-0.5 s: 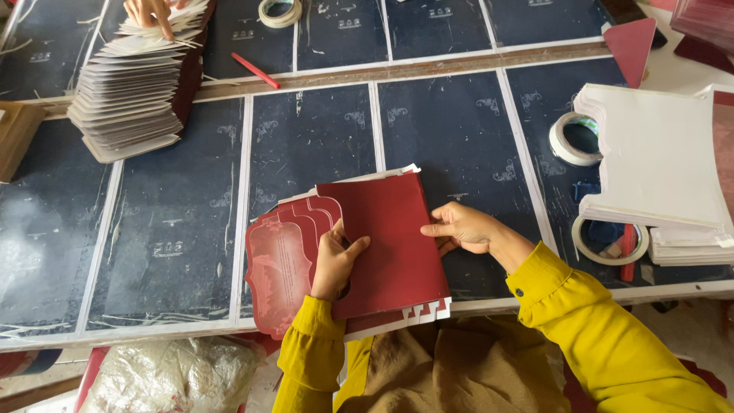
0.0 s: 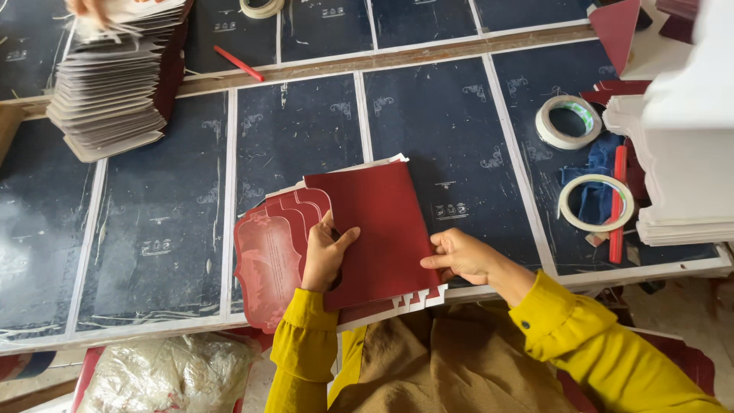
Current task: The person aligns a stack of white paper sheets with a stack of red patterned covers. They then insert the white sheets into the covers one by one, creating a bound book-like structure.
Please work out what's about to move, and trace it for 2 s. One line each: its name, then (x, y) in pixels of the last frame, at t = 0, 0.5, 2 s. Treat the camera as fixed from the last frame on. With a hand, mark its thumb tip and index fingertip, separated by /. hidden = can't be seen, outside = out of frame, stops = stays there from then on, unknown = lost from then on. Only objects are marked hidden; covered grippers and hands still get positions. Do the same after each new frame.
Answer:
stack of red patterned covers with white flaps: (342, 245) (338, 250) (453, 218)
left hand: (365, 232)/(358, 231) (297, 246)/(301, 238) (382, 195)/(345, 156)
right hand: (416, 269)/(426, 265) (440, 266)/(442, 239) (485, 232)/(506, 201)

